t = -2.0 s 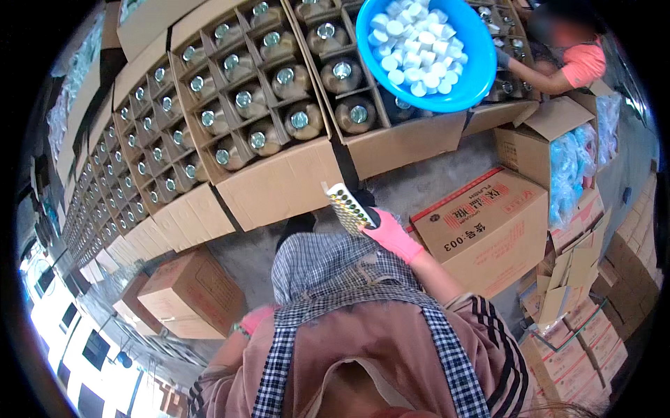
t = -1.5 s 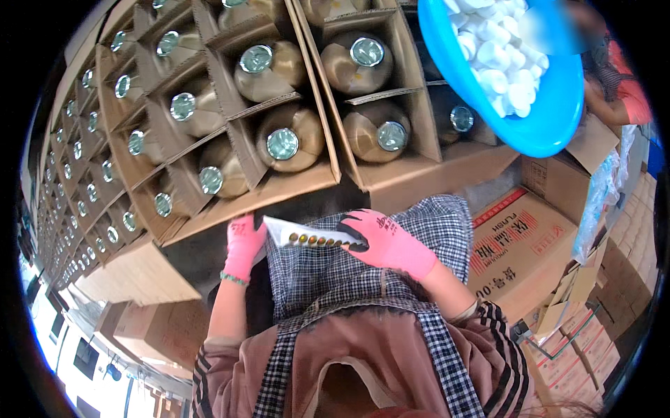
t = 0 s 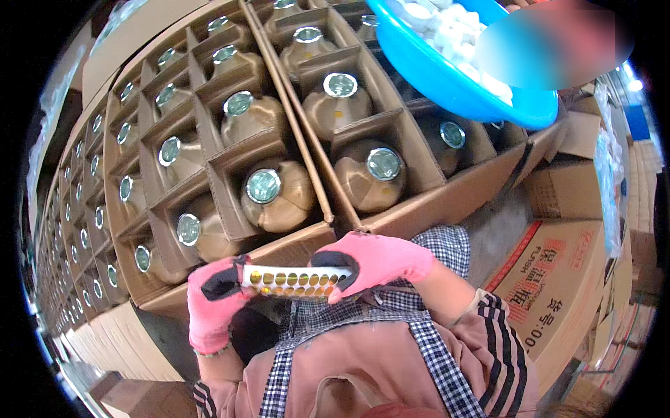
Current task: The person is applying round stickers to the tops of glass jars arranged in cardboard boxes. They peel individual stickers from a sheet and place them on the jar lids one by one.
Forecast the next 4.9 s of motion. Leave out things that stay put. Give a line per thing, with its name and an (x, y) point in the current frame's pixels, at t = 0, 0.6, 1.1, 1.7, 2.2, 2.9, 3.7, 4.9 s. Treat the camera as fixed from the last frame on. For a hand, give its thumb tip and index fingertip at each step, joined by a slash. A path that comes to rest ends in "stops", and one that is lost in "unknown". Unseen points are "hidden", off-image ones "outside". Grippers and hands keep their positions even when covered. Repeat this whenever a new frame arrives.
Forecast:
sheet of round gold stickers: (296, 281) (278, 253) (266, 285) (271, 287) (272, 280) (270, 287) (262, 284) (290, 312)
left hand: (253, 294)/(240, 268) (227, 278)/(214, 250) (222, 291)/(218, 277) (233, 295)/(229, 290) (232, 299)/(229, 289) (229, 289)/(227, 283) (224, 279)/(226, 276) (273, 298)/(265, 286)
right hand: (334, 303)/(318, 271) (335, 250)/(341, 200) (319, 271)/(318, 250) (317, 278)/(324, 260) (321, 275)/(329, 265) (317, 276)/(317, 261) (318, 272)/(311, 261) (279, 217)/(273, 212)

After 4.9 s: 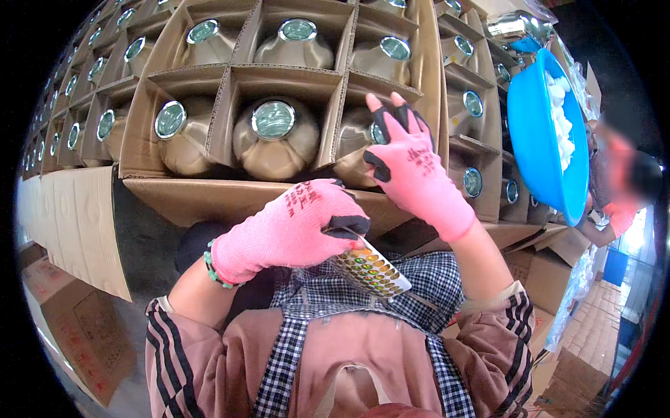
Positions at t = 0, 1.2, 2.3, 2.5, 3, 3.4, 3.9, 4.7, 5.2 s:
sheet of round gold stickers: (368, 269) (392, 227) (388, 216) (410, 286) (395, 288) (398, 218) (407, 199) (387, 179) (410, 215)
left hand: (352, 246)/(350, 229) (363, 219)/(362, 200) (355, 183)/(354, 177) (400, 270)/(404, 255) (401, 269)/(405, 253) (386, 200)/(381, 185) (365, 193)/(371, 175) (362, 152)/(362, 142) (395, 194)/(402, 162)
right hand: (380, 168)/(383, 161) (438, 241)/(457, 234) (447, 234)/(451, 221) (416, 182)/(424, 165) (288, 158)/(268, 144) (425, 204)/(437, 146) (459, 205)/(476, 195) (454, 186)/(451, 168) (200, 130)/(193, 119)

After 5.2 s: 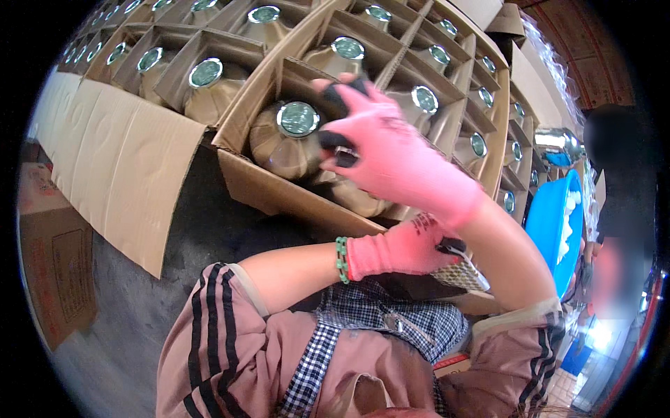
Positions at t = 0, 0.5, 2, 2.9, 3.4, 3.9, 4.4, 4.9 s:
sheet of round gold stickers: (459, 274) (448, 279) (461, 240) (464, 240) (458, 229) (459, 224) (460, 258) (461, 236)
left hand: (453, 257)/(462, 237) (452, 257)/(466, 233) (449, 220)/(449, 211) (443, 211)/(446, 203) (444, 207)/(444, 200) (446, 199)/(443, 194) (447, 231)/(447, 224) (445, 215)/(444, 204)
right hand: (338, 156)/(334, 143) (282, 155)/(273, 142) (496, 247)/(503, 237) (494, 231)/(503, 223) (496, 231)/(501, 222) (501, 228)/(505, 221) (456, 150)/(456, 138) (492, 223)/(504, 209)

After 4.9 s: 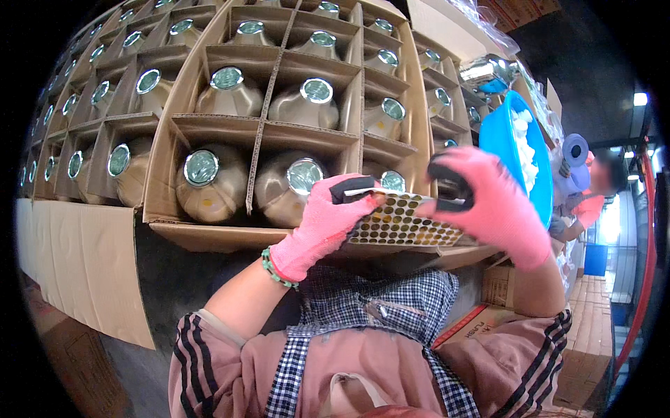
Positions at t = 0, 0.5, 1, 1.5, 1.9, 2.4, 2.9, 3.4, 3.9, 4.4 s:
sheet of round gold stickers: (403, 218) (406, 222) (399, 211) (418, 231) (415, 234) (402, 223) (98, 266) (151, 270) (212, 210) (165, 170)
left hand: (383, 202)/(381, 189) (385, 202)/(383, 189) (382, 190)/(380, 182) (394, 210)/(396, 201) (395, 212)/(396, 201) (356, 205)/(350, 194) (70, 292)/(75, 270) (107, 258)/(113, 248) (145, 171)/(162, 147) (144, 168)/(164, 153)
right hand: (427, 196)/(440, 175) (434, 202)/(438, 189) (434, 196)/(431, 182) (328, 106)/(327, 97) (322, 99)/(311, 84) (460, 264)/(486, 231) (369, 295)/(374, 283) (354, 284)/(361, 260) (349, 255)/(373, 251) (191, 181)/(211, 159)

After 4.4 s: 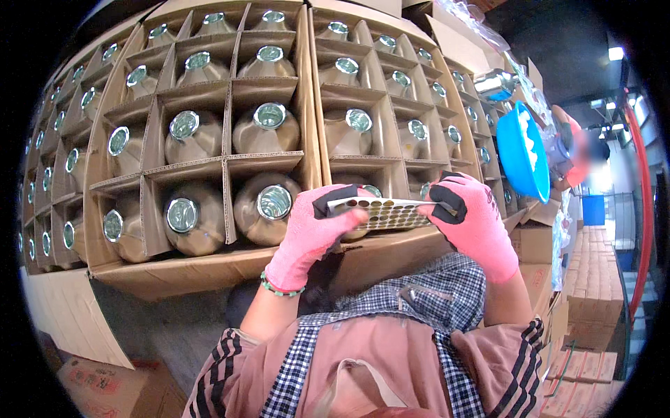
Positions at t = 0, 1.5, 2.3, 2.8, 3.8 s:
sheet of round gold stickers: (387, 213) (387, 233) (391, 233) (406, 241) (383, 223)
left hand: (366, 214)/(367, 199) (373, 233)/(372, 221) (375, 228)/(372, 219) (379, 227)/(374, 221) (373, 226)/(371, 215)
right hand: (426, 218)/(437, 204) (403, 228)/(412, 215) (418, 230)/(418, 221) (345, 141)/(343, 133) (399, 221)/(404, 208)

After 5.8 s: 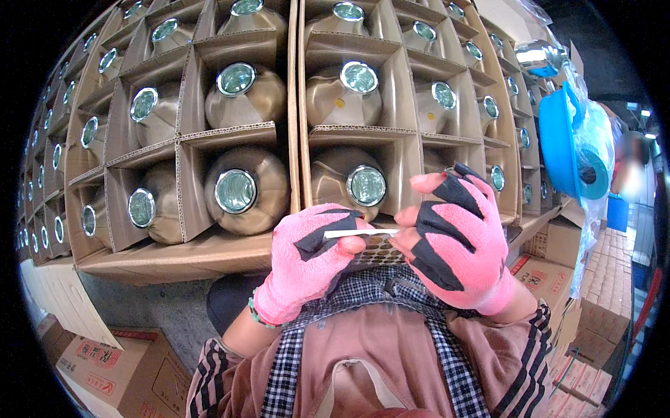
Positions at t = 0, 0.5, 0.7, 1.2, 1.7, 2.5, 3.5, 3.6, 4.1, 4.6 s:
sheet of round gold stickers: (377, 246) (407, 232) (402, 230) (403, 227) (370, 239) (371, 234) (415, 218) (408, 217) (369, 231) (374, 227)
left hand: (367, 243)/(362, 224) (361, 214)/(358, 204) (361, 213)/(358, 203) (357, 208)/(358, 200) (360, 221)/(360, 200) (353, 216)/(354, 205) (362, 204)/(363, 196) (351, 205)/(355, 194) (353, 211)/(353, 197) (356, 217)/(351, 202)
right hand: (414, 242)/(409, 236) (349, 27)/(352, 17) (336, 31)/(339, 23) outside (392, 222)/(398, 203) (412, 235)/(402, 219) (418, 22)/(420, 5) (423, 15)/(433, 2) (381, 208)/(394, 196) (399, 215)/(385, 200)

